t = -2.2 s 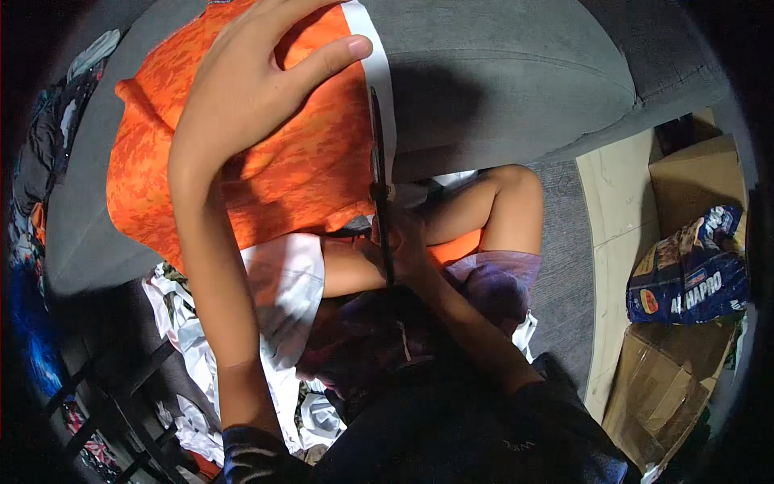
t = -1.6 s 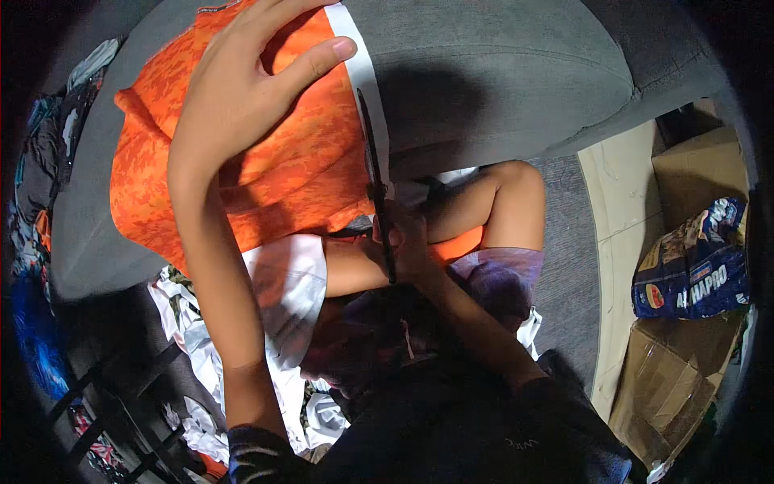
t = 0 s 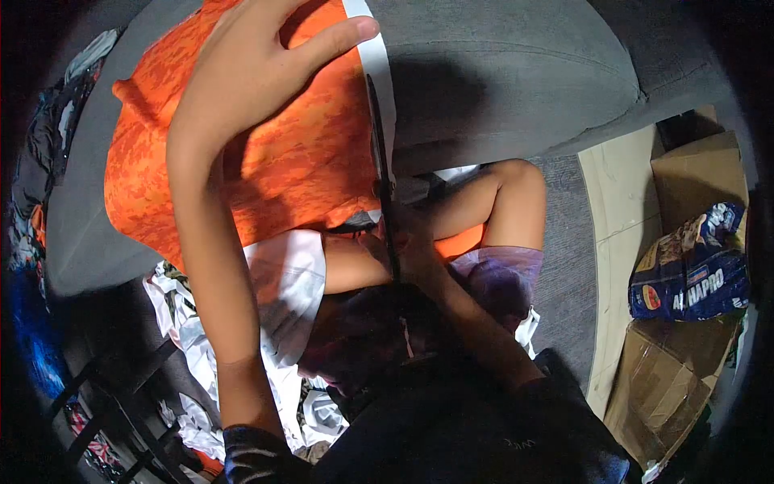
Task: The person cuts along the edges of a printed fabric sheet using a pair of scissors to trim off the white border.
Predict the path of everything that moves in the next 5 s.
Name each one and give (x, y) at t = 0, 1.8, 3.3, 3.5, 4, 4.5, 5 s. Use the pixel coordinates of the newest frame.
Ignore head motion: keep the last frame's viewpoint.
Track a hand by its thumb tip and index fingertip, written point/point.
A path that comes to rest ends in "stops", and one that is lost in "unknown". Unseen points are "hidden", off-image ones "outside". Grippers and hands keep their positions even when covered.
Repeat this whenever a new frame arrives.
orange printed fabric with white border: (278, 145) hidden (269, 145) (271, 165) (269, 164) (295, 148) (287, 151)
right hand: (361, 241)/(373, 220) (360, 242)/(375, 234) (366, 238)/(371, 200) (363, 241)/(369, 199) (358, 247)/(367, 219) (355, 252)/(381, 246) (356, 254)/(378, 245)

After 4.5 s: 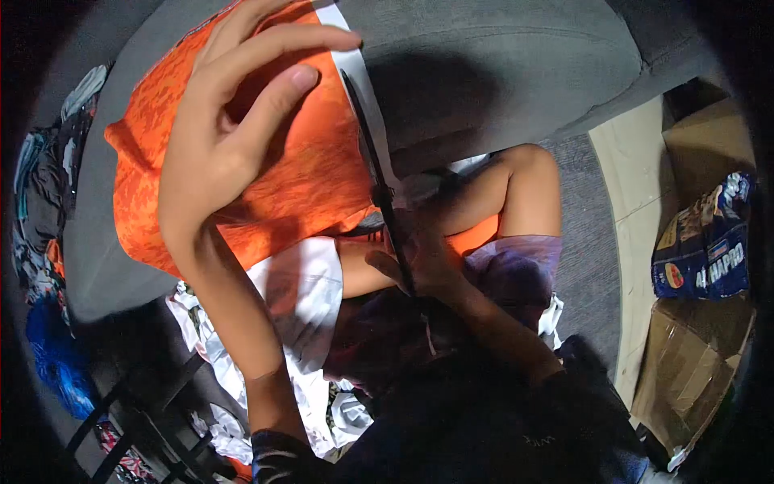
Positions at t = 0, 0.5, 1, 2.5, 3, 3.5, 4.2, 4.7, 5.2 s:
orange printed fabric with white border: (281, 169) (274, 172) (270, 175) hidden (264, 176) (268, 186) (273, 200) (263, 193) (270, 198)
left hand: (327, 82)/(351, 41) (330, 104)/(353, 64) (331, 107)/(354, 62) unknown

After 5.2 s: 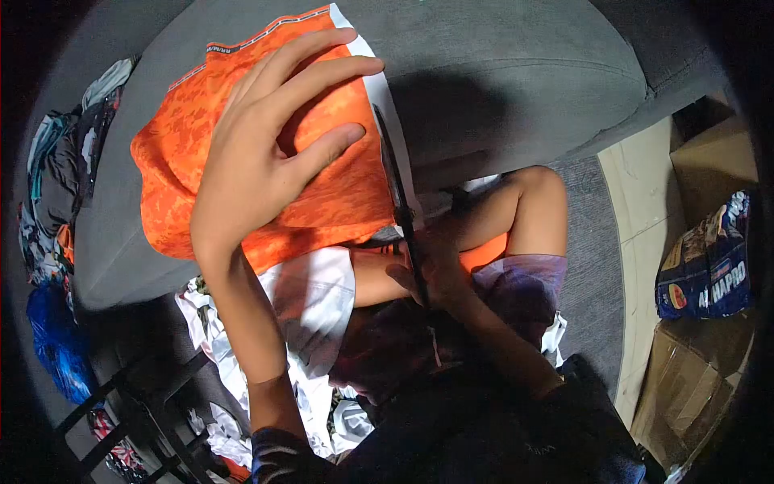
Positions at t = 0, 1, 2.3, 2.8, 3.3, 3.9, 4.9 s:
orange printed fabric with white border: (302, 206) (302, 204) hidden (301, 205) (301, 203) (212, 159) (305, 208)

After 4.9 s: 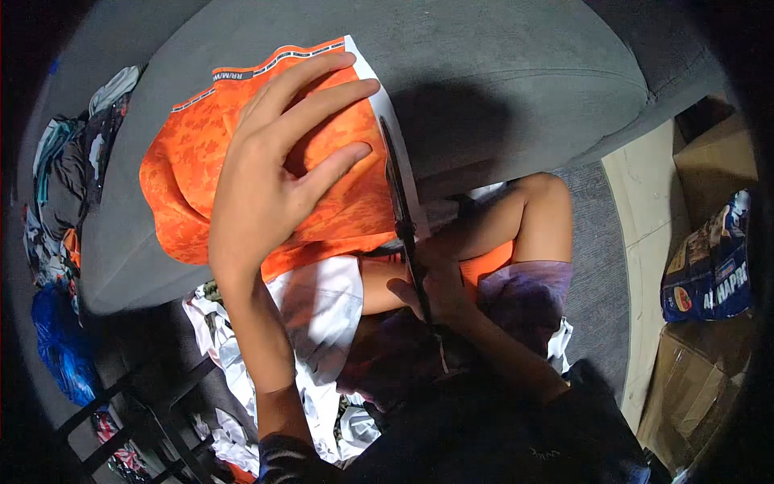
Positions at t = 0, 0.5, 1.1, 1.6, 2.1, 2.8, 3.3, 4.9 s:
right hand: (386, 286)/(411, 281) (390, 286)/(414, 282) (393, 285)/(406, 269) (395, 284)/(405, 259) (397, 286)/(407, 265) (396, 290)/(409, 270) (397, 286)/(408, 258) (402, 297)/(414, 271)

